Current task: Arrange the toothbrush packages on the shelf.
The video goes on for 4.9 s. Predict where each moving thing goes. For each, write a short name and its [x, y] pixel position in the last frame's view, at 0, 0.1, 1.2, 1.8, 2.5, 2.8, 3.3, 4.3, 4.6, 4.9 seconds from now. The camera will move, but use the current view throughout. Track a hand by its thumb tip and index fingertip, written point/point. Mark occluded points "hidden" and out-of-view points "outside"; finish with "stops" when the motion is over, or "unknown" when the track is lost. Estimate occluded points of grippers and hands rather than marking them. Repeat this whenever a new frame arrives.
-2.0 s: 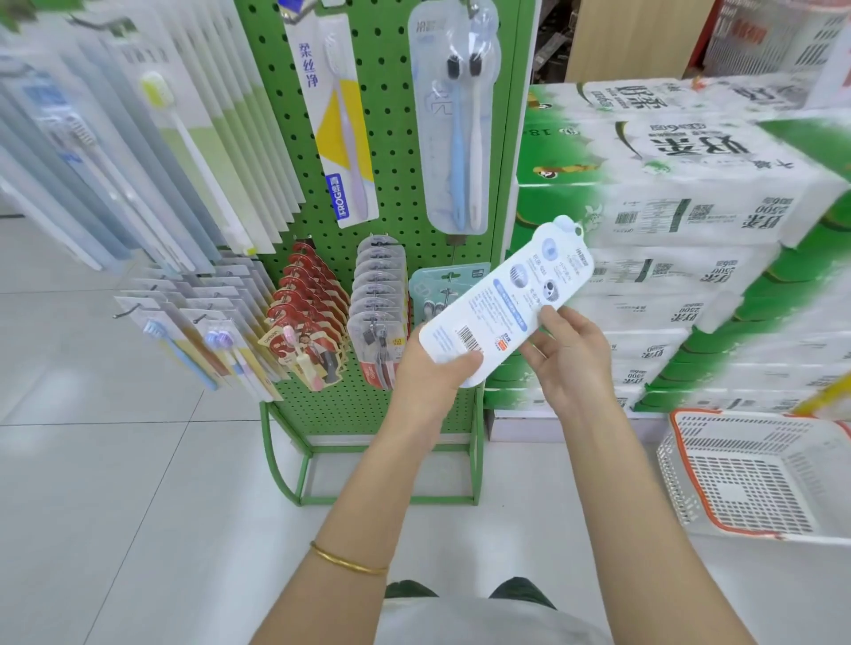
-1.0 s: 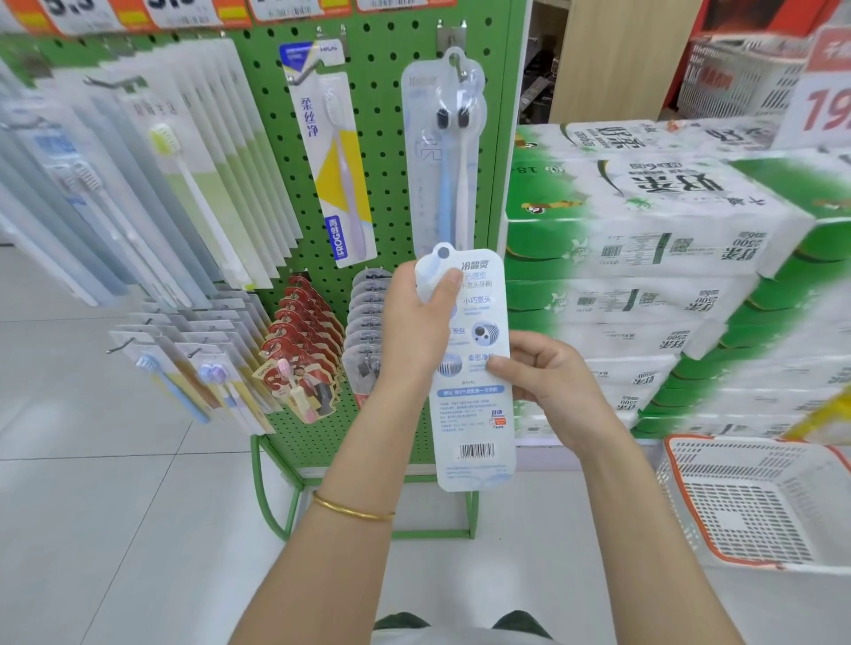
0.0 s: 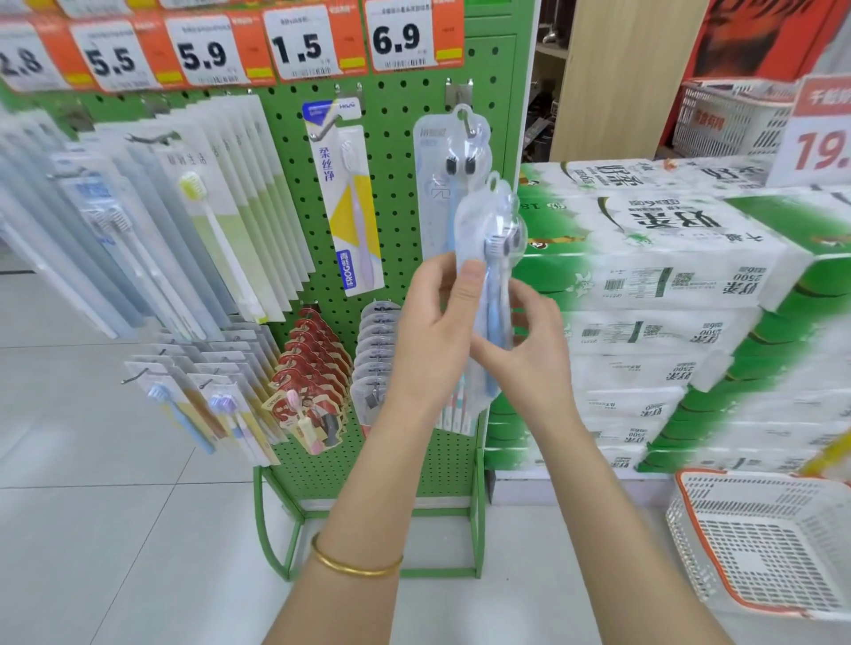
light blue twin toothbrush pack: [484, 293] [480, 260] [458, 211] [452, 226] stops
teal five-toothbrush pack: [459, 406] [459, 406] [459, 406] [459, 406] [459, 406] [434, 365] [420, 389] [471, 435] [505, 438] [528, 423]
left hand: [475, 260]/[479, 264] [476, 253]/[480, 255] [428, 250]/[394, 228] [431, 271]/[398, 246] [440, 412]/[442, 389] [419, 416]/[420, 396] [411, 417]/[413, 399] [460, 398]/[444, 381] [479, 404]/[432, 376] [504, 421]/[473, 394]
right hand: [458, 329]/[496, 278] [450, 302]/[500, 263] [416, 239]/[489, 221] [434, 260]/[508, 230] [476, 377]/[485, 358] [478, 364]/[474, 371] [481, 379]/[481, 387] [523, 410]/[505, 423] [531, 427]/[519, 433] [542, 412]/[535, 422]

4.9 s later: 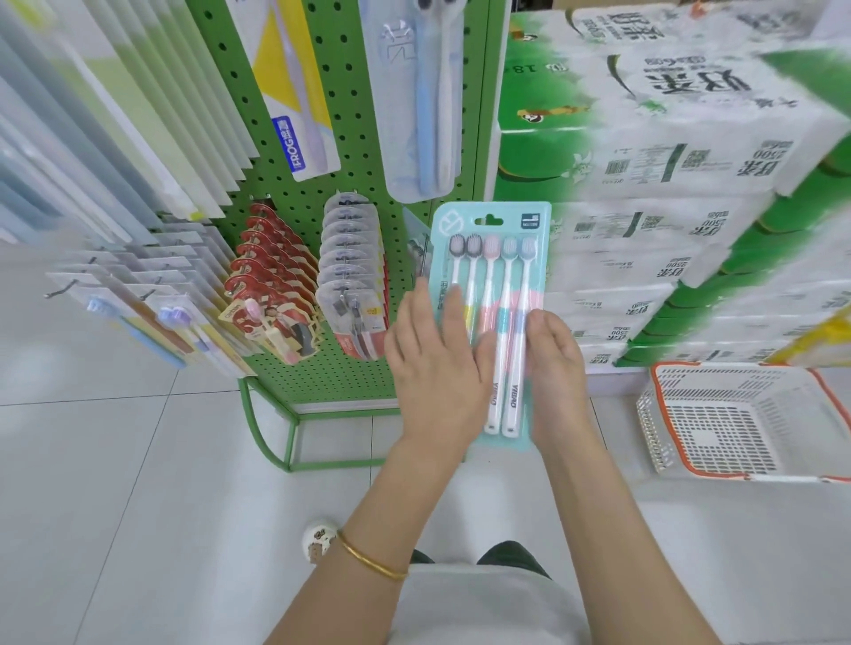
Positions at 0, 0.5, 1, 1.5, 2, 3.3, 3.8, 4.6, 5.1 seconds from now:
teal five-toothbrush pack: [489, 323] [513, 296] [522, 320] [487, 327] [468, 345] [412, 392] [399, 342] [412, 281] [410, 276]
teal five-toothbrush pack: [418, 250] [418, 250] [418, 250] [418, 250] [418, 250] [418, 250] [418, 250] [418, 250] [392, 219]
left hand: [482, 324]/[449, 296] [518, 313]/[511, 289] [506, 353]/[505, 321] [489, 285]/[425, 255] [428, 254]/[414, 246] [423, 347]/[421, 324] [387, 344]/[381, 329] [399, 334]/[387, 318] [392, 332]/[380, 318]
right hand: [526, 313]/[517, 324] [571, 283]/[521, 292] [553, 299]/[538, 319] [528, 307]/[507, 330] [515, 317]/[498, 343] [462, 346]/[458, 329] [453, 336]/[457, 324] [439, 307]/[457, 268] [436, 304]/[440, 276]

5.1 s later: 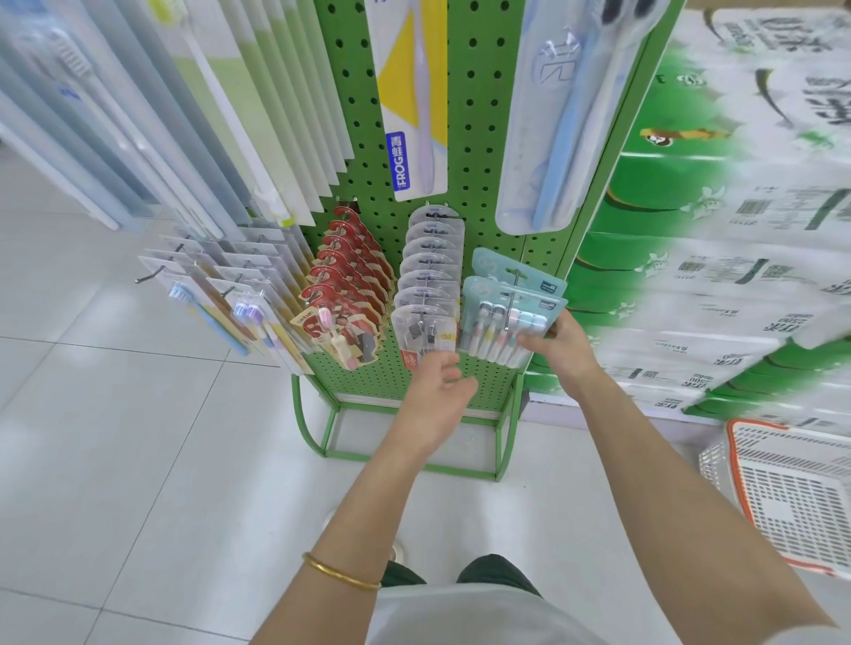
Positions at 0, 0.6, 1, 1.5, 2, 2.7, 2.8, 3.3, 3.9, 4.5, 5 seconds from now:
teal five-toothbrush pack: [508, 324] [512, 364] [512, 394] [516, 414] [522, 421] [517, 372] [523, 350] [527, 304] [520, 300] [541, 325] [541, 325]
teal five-toothbrush pack: [517, 275] [514, 346] [512, 377] [509, 398] [444, 406] [403, 393] [409, 398] [427, 395] [431, 399] [557, 425] [622, 428]
left hand: [472, 376]/[458, 353] [468, 382]/[459, 359] [452, 377]/[455, 369] [465, 358]/[485, 366] [409, 340]/[416, 385] [354, 322]/[368, 367] [365, 326]/[376, 371] [386, 326]/[390, 367] [387, 326]/[394, 365] [509, 325]/[502, 310] [625, 444]/[607, 379]
right hand: [516, 341]/[525, 310] [525, 368]/[527, 338] [529, 383]/[521, 356] [548, 403]/[524, 370] [546, 391]/[526, 369] [537, 357]/[534, 351] [542, 342]/[538, 334] [540, 311]/[542, 302] [547, 313]/[557, 304] [607, 389]/[590, 392] [677, 390]/[667, 400]

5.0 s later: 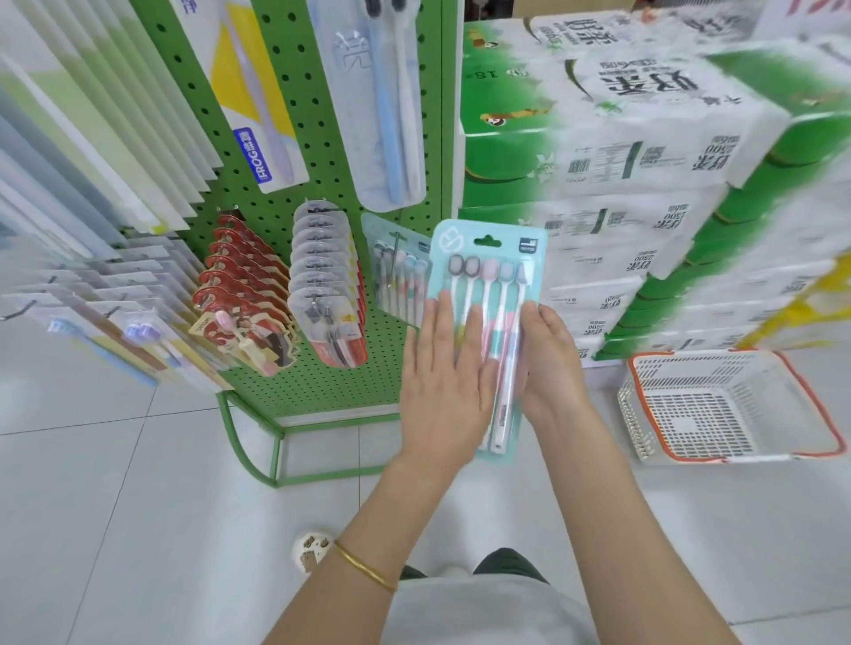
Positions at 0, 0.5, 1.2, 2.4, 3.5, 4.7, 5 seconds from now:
teal five-toothbrush pack: [479, 339] [506, 313] [481, 303] [453, 283] [404, 354] [403, 291] [402, 290]
left hand: [487, 354]/[469, 309] [521, 399]/[500, 321] [469, 358]/[470, 323] [475, 273]/[450, 267] [380, 347]/[380, 336] [369, 352]/[352, 339] [366, 353]/[350, 342]
right hand: [520, 303]/[511, 311] [551, 288]/[532, 285] [532, 299]/[539, 291] [475, 322]/[462, 292] [440, 331]/[434, 322] [438, 295]/[435, 282] [442, 292]/[447, 281]

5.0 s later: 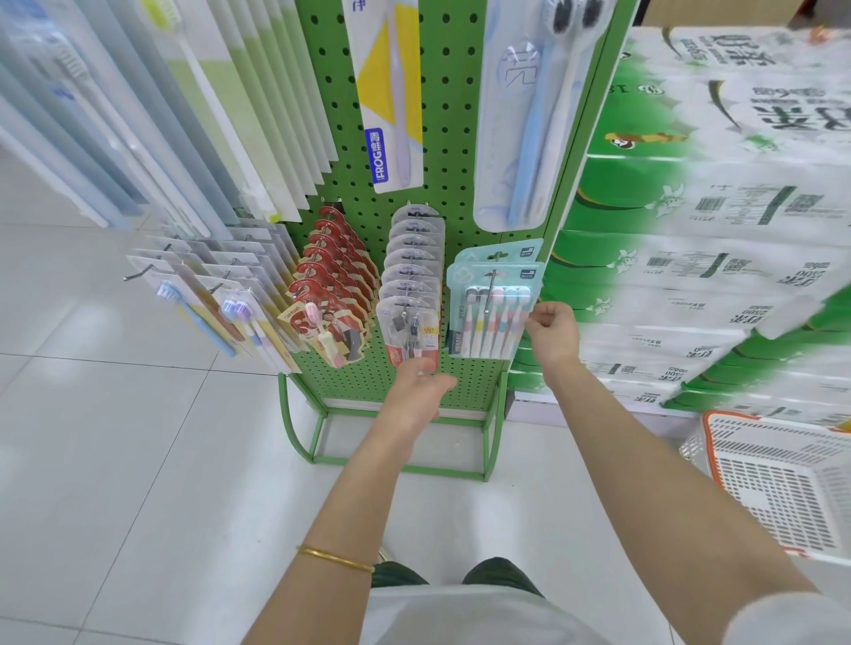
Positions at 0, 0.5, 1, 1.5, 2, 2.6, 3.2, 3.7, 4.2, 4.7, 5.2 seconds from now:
teal five-toothbrush pack: [492, 313] [473, 298] stops
red and white Colgate toothbrush pack: [410, 332] [410, 332] [408, 333] [401, 346] [398, 371] [358, 374] [406, 335] [412, 317] [371, 327] [370, 337] [349, 369]
left hand: [452, 377]/[433, 360] [418, 390]/[411, 370] [370, 349]/[370, 340] [355, 355]/[362, 342] [353, 377]/[358, 363] [360, 317]/[361, 317] [415, 379]/[379, 301] [411, 417]/[387, 316] [377, 397]/[383, 339] [377, 347]/[381, 344] [321, 278]/[327, 284]
right hand: [532, 321]/[538, 309] [452, 373]/[457, 359] [429, 330]/[429, 318] [427, 339]/[420, 338] [423, 348]/[421, 354] [384, 336]/[380, 350] [432, 307]/[432, 333] [427, 302]/[431, 337] [406, 319]/[414, 308] [393, 335]/[386, 317] [374, 363]/[362, 349]

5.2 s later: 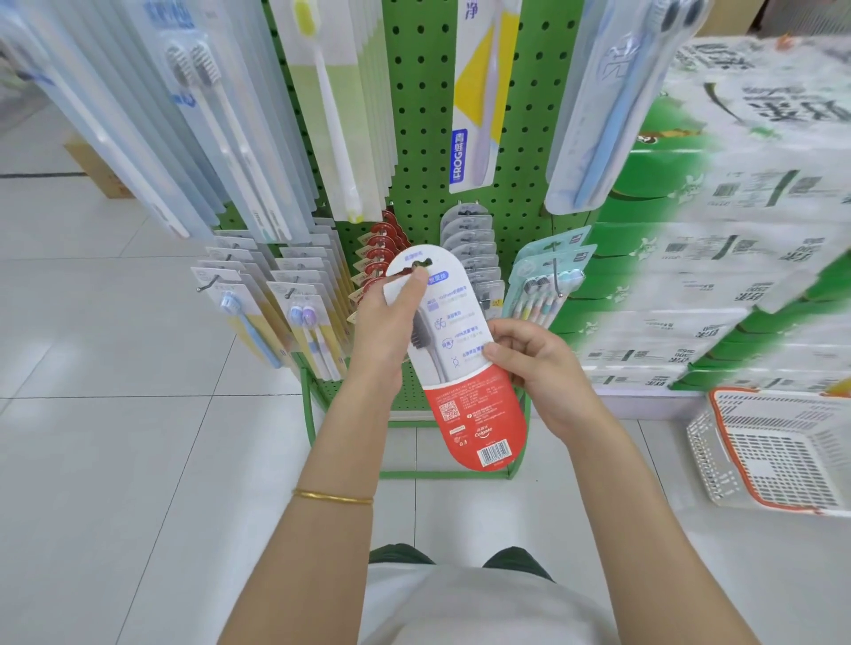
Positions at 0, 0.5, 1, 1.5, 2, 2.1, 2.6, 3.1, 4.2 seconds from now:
red and white Colgate toothbrush pack: [455, 356] [460, 378] [479, 369] [481, 379] [477, 352] [476, 347] [473, 322] [477, 326] [470, 321]
red and white Colgate toothbrush pack: [488, 299] [488, 299] [488, 299] [488, 299] [488, 299] [488, 299] [488, 299] [477, 281] [438, 320]
left hand: [426, 269]/[427, 276] [421, 287]/[433, 290] [451, 253]/[467, 270] [461, 326]/[461, 300] [427, 320]/[426, 300] [426, 321]/[428, 299] [438, 281]/[445, 266] [462, 274]/[464, 275] [417, 304]/[415, 298]
right hand: [482, 347]/[474, 333] [481, 357]/[441, 362] [478, 359]/[460, 350] [451, 392]/[495, 366] [444, 363]/[502, 347] [445, 358]/[504, 342] [446, 343]/[505, 328] [502, 339]/[504, 313] [498, 339]/[497, 320]

